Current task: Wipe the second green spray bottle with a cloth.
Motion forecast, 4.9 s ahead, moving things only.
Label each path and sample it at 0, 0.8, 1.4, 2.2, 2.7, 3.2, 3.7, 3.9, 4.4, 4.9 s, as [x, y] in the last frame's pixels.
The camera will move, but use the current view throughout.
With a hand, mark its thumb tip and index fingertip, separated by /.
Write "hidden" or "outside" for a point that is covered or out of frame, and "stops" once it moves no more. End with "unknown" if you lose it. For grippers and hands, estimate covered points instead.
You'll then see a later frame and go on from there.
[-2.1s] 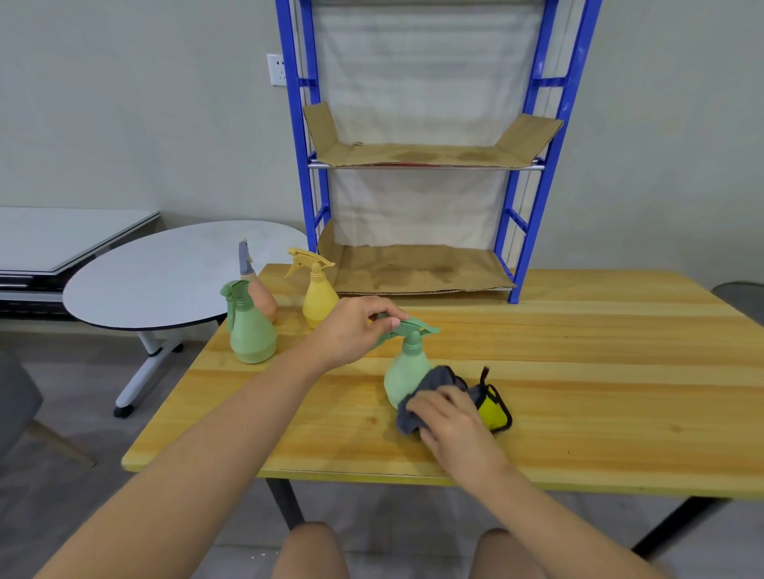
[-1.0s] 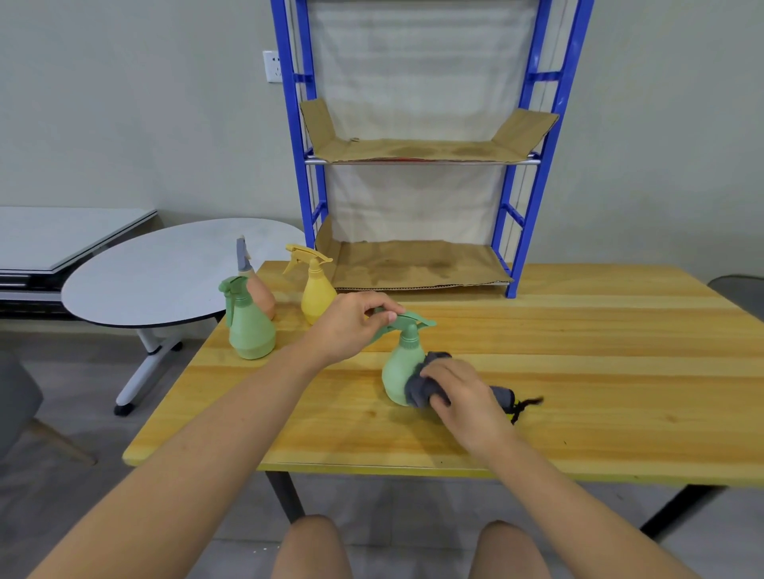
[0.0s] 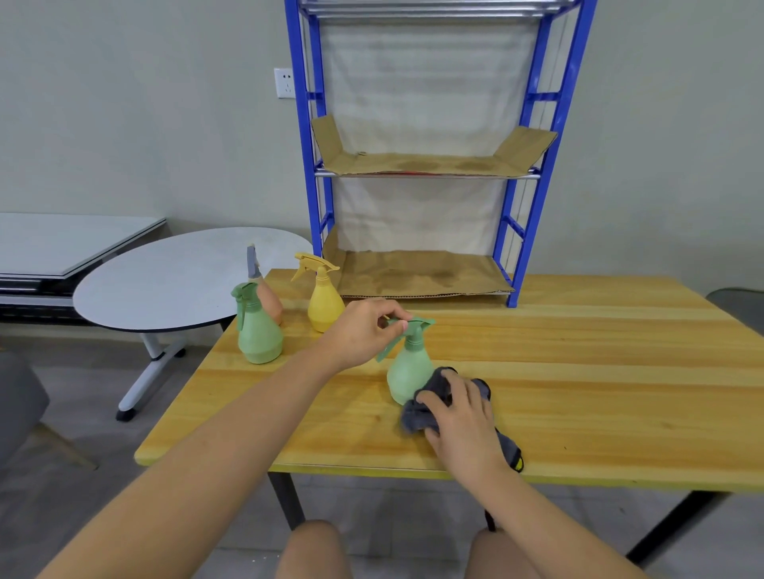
light green spray bottle: [411, 365] [409, 364] [400, 373] [391, 379] [397, 377] stops
dark gray and yellow cloth: [454, 406] [483, 399] [458, 383] [416, 382] [445, 375] [463, 355] [429, 352] [441, 355] [455, 362] [445, 403]
left hand: [405, 323]/[410, 321] [393, 316]/[413, 309] [410, 320]/[420, 313] [404, 321]/[416, 316] [400, 323]/[411, 320] [384, 326]/[393, 313] [408, 392]/[398, 373] [409, 393]/[403, 363] [407, 389]/[397, 352] [400, 395]/[400, 358]
right hand: [434, 440]/[424, 406] [477, 384]/[471, 354] [451, 366]/[450, 334] [426, 361]/[421, 335] [441, 361]/[434, 340] [459, 332]/[450, 316] [408, 355]/[397, 345] [436, 322]/[422, 310] [455, 348]/[437, 324] [442, 397]/[427, 370]

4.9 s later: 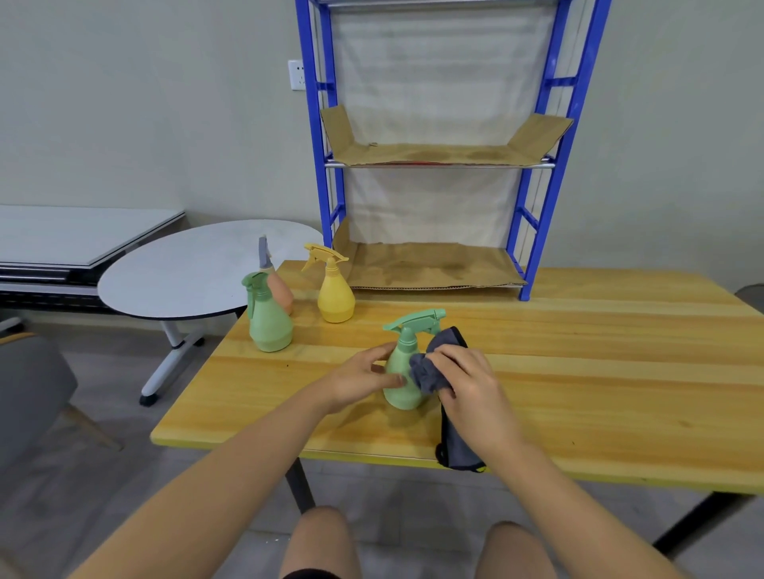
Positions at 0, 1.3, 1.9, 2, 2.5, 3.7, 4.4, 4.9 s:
light green spray bottle: [403, 364] [413, 346] [405, 361] [404, 360] [410, 342] [396, 363] stops
dark gray and yellow cloth: [449, 394] [425, 390] [430, 412] [425, 408] [406, 403] [428, 387] [439, 400] [429, 392]
left hand: [405, 385]/[406, 349] [418, 326]/[422, 321] stops
right hand: [446, 388]/[432, 360] [404, 395]/[390, 383] [395, 427]/[389, 418] [392, 418]/[387, 413] [385, 394]/[381, 390] [433, 387]/[411, 378] [447, 403]/[422, 389] [436, 402]/[412, 380]

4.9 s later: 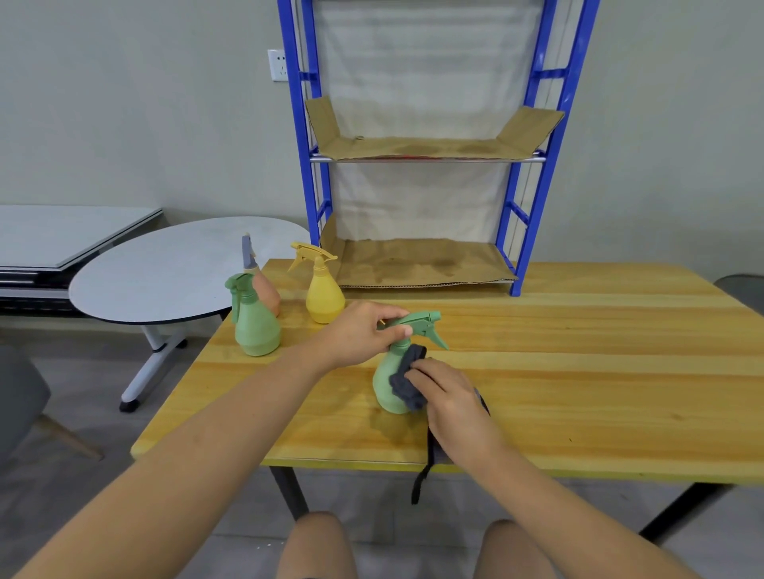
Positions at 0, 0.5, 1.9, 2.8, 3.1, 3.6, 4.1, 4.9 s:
light green spray bottle: [394, 369] [397, 369] [381, 341] [379, 337] [380, 334] [386, 332] [385, 334] [380, 339]
dark gray and yellow cloth: [425, 394] [429, 421] [425, 401] [409, 389] [416, 385] [416, 381] [426, 389] [416, 387]
left hand: [409, 327]/[414, 321] [409, 326]/[413, 318] [400, 336]/[399, 340] [391, 337]/[399, 341] [399, 341]/[398, 347] [396, 343]/[405, 348] [391, 337]/[397, 342] [399, 337]/[394, 351]
right hand: [432, 404]/[408, 382] [396, 436]/[379, 423] [443, 395]/[425, 361] [427, 388]/[408, 361] [411, 397]/[393, 377] [419, 392]/[399, 379] [433, 378]/[413, 357] [409, 400]/[388, 387]

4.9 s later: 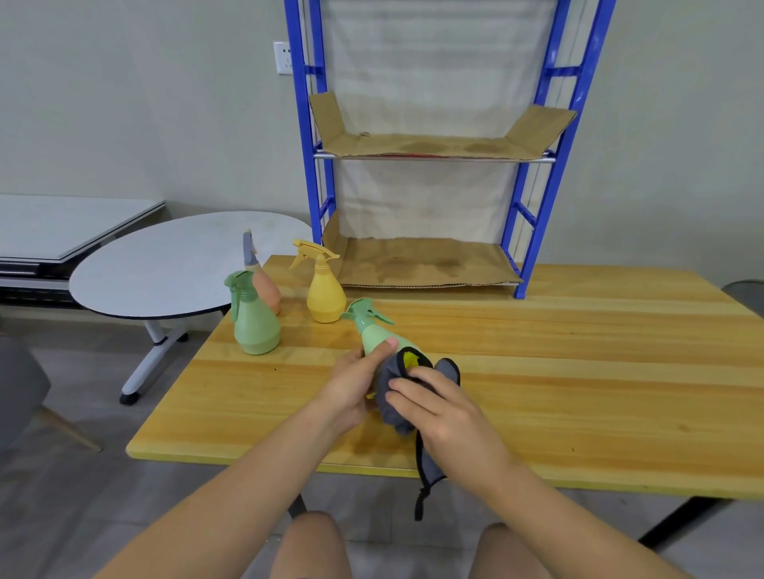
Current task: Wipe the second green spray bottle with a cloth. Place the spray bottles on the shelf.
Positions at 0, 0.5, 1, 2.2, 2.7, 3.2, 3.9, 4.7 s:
light green spray bottle: [381, 341] [394, 348] [390, 341] [374, 340] [438, 354] [438, 345] [421, 345] [448, 273]
light green spray bottle: [254, 319] [254, 319] [254, 319] [254, 319] [254, 319] [254, 319] [254, 327] [332, 277]
dark gray and yellow cloth: [417, 396] [437, 373] [435, 382] [464, 385] [556, 405] [556, 397] stops
left hand: [400, 340]/[396, 354] [393, 326]/[403, 345] [390, 319]/[395, 336] [387, 342]/[358, 320] [454, 368]/[426, 327] [458, 373]/[424, 316] [261, 280]/[237, 266] [319, 209]/[331, 202]
right hand: [410, 407]/[388, 392] [433, 370]/[418, 354] [430, 379]/[416, 361] [473, 357]/[447, 339] [539, 352]/[545, 356] [471, 316]/[480, 304] [413, 313]/[407, 282] [451, 230]/[452, 230]

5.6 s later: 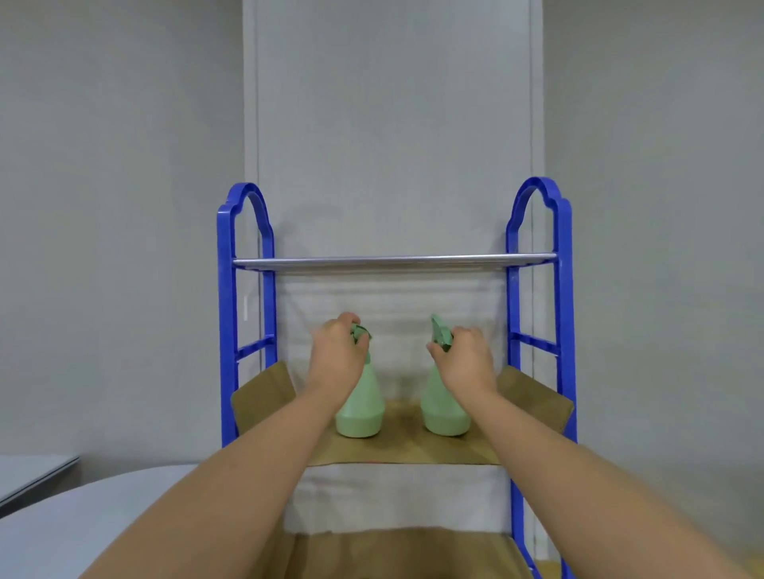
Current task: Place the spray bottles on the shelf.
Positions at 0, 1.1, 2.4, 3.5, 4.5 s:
yellow spray bottle: outside outside outside [451, 571] [450, 566]
pink spray bottle with gray nozzle: outside outside outside [374, 576] [374, 570]
left hand: [362, 336]/[355, 318] outside outside outside/[362, 554] outside/[357, 554]
right hand: [432, 344]/[447, 352] outside/[254, 562] outside [437, 569]/[485, 516] outside/[463, 540]

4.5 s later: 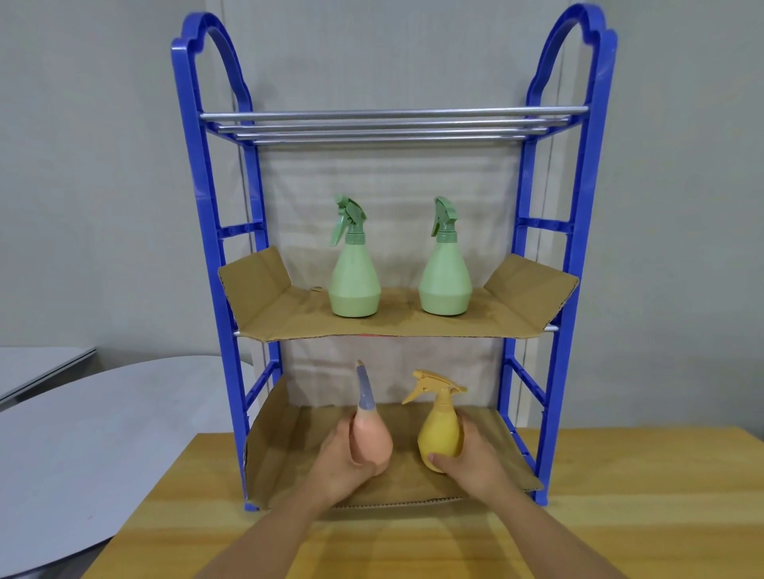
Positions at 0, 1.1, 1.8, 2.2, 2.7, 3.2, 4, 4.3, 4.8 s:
left hand: [383, 466]/[355, 419] [383, 453]/[342, 416] [382, 456]/[345, 412] [382, 456]/[345, 411] [367, 440]/[339, 402] [353, 323]/[330, 291] [381, 297]/[340, 272] [373, 302]/[344, 277] [382, 300]/[347, 280]
right hand: [427, 456]/[453, 408] [422, 456]/[455, 409] [425, 451]/[455, 410] [424, 450]/[456, 411] [440, 439]/[464, 406] [451, 323]/[456, 329] [416, 288]/[461, 258] [432, 293]/[459, 258] [434, 299]/[453, 264]

